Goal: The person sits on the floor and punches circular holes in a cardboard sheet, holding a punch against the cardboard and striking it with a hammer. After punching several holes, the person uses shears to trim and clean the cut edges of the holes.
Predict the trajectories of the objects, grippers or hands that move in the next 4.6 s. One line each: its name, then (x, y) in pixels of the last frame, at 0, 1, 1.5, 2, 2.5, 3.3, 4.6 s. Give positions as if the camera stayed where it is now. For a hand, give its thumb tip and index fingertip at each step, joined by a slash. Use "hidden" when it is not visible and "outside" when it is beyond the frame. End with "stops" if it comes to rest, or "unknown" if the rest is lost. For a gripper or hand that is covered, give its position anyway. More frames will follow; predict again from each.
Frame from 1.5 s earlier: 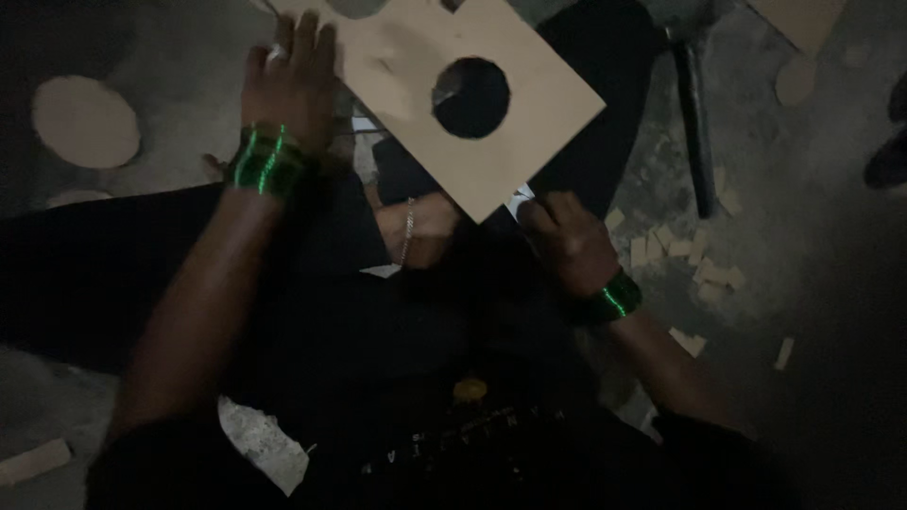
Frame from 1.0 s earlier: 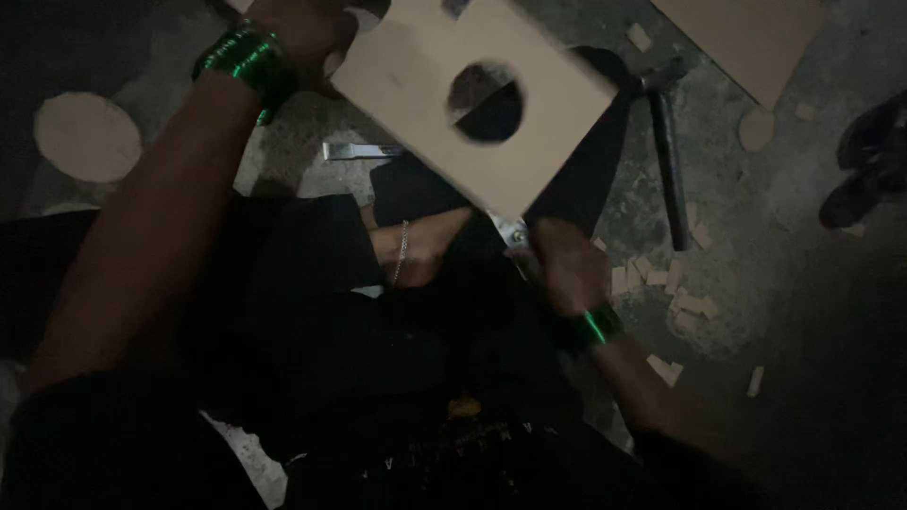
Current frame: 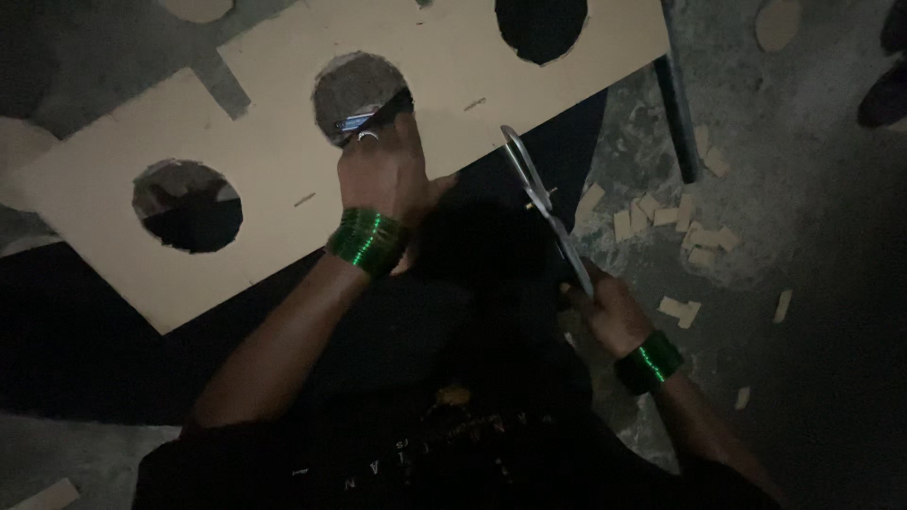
cardboard sheet with three round holes: (354, 127) (364, 136) (365, 138) (369, 132) (370, 128) (391, 124) (420, 106)
metal shears: (547, 210) (549, 199) (548, 197) (551, 192) (547, 195) (547, 208) (513, 224)
left hand: (450, 176)/(408, 132) (460, 187)/(418, 151) (466, 193)/(422, 153) (465, 184)/(423, 150) (465, 181)/(423, 149) (481, 174)/(442, 144) (454, 198)/(408, 87)
right hand: (572, 288)/(571, 260) (563, 257)/(571, 285) (554, 255)/(573, 291) (558, 254)/(581, 286) (555, 266)/(569, 295) (557, 267)/(560, 278) (557, 297)/(579, 272)

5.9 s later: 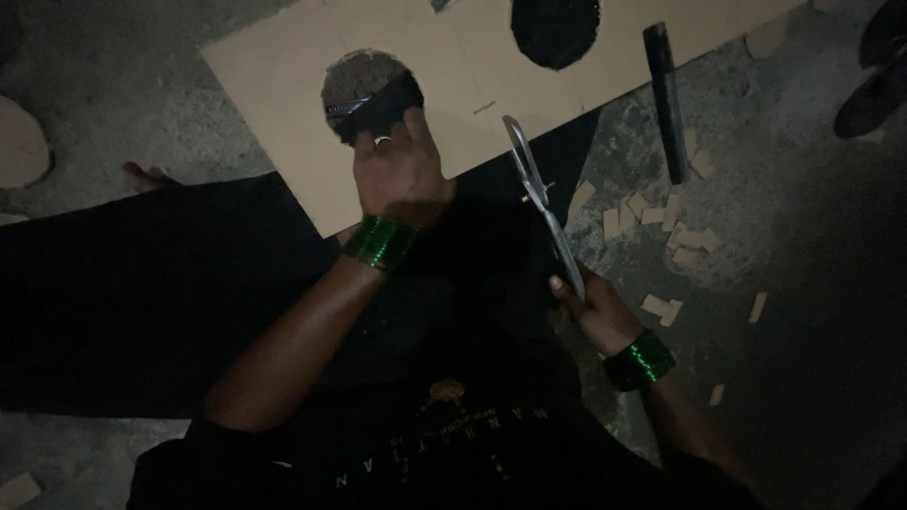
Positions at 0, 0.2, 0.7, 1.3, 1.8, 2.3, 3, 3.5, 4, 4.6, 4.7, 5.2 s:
cardboard sheet with three round holes: (531, 50) (536, 47) (544, 56) (544, 50) (541, 22) (560, 38) (579, 27) outside outside outside outside outside
metal shears: (546, 207) (550, 204) (551, 205) (542, 197) (545, 199) (549, 200) (548, 191) (509, 164) stops
left hand: (441, 162)/(414, 127) (446, 157)/(420, 131) (444, 159)/(425, 148) (440, 172)/(424, 145) (443, 140)/(431, 101) (457, 151)/(447, 124) (479, 156)/(446, 118) (350, 91)/(285, 77) outside outside outside outside
right hand: (553, 272)/(562, 253) (555, 269)/(555, 291) (560, 273)/(576, 304) (546, 260)/(558, 290) (553, 266)/(555, 278) (555, 267)/(562, 280) (547, 251)/(568, 276) (531, 163)/(602, 103) (580, 90)/(564, 79) outside outside outside

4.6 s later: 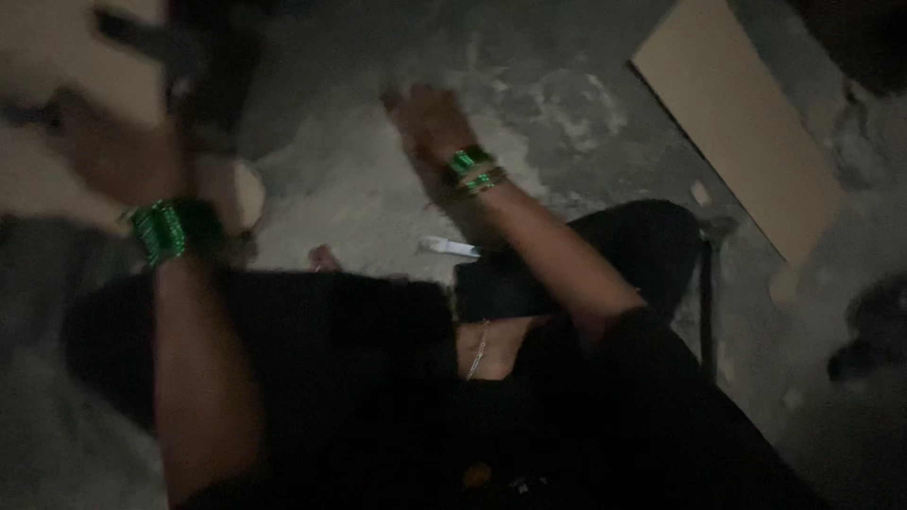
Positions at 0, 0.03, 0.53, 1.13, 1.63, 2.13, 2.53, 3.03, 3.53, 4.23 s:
cardboard sheet with three round holes: (78, 85) (85, 75) (116, 47) outside outside (486, 107) (488, 110) (510, 119) (506, 67) (488, 99)
plain rectangular cardboard sheet: (737, 125) (737, 125) (737, 125) (754, 133) (539, 107) (497, 82) (507, 97) (514, 124) (510, 77) (495, 93)
round cardboard disc: (408, 125) (408, 125) (414, 141) outside outside outside outside hidden hidden hidden
left hand: (187, 89)/(39, 44) (182, 88)/(43, 48) (164, 119)/(112, 99) (167, 98)/(89, 80) (277, 124)/(203, 88) (390, 179)/(354, 110) (334, 144)/(296, 136) (349, 132)/(332, 118) (302, 70)/(247, 27) (271, 92)/(260, 82)
right hand: (400, 129)/(392, 100) (396, 119)/(393, 96) (406, 96)/(408, 80) (625, 67)/(667, 29) (447, 160)/(441, 140) (671, 74)/(693, 86) (619, 92)/(672, 78) (642, 101)/(695, 100) (664, 88)/(694, 81) (659, 77)/(677, 65)

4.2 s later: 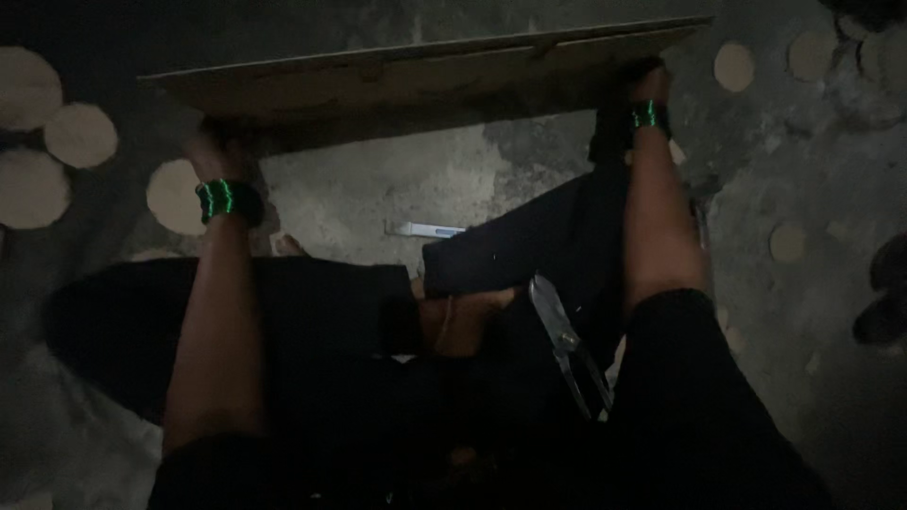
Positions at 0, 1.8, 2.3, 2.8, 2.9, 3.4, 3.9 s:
cardboard sheet with three round holes: (446, 85) (413, 113) (409, 112) (414, 110) (412, 112) stops
plain rectangular cardboard sheet: (446, 76) (413, 123) (407, 119) (413, 118) (410, 120) (410, 109) (406, 113)
right hand: (618, 41)/(636, 25) (511, 136)/(492, 95) (515, 145)/(497, 89) (510, 148)/(497, 92) (510, 147)/(497, 94) (508, 136)/(504, 97) (510, 129)/(511, 109)

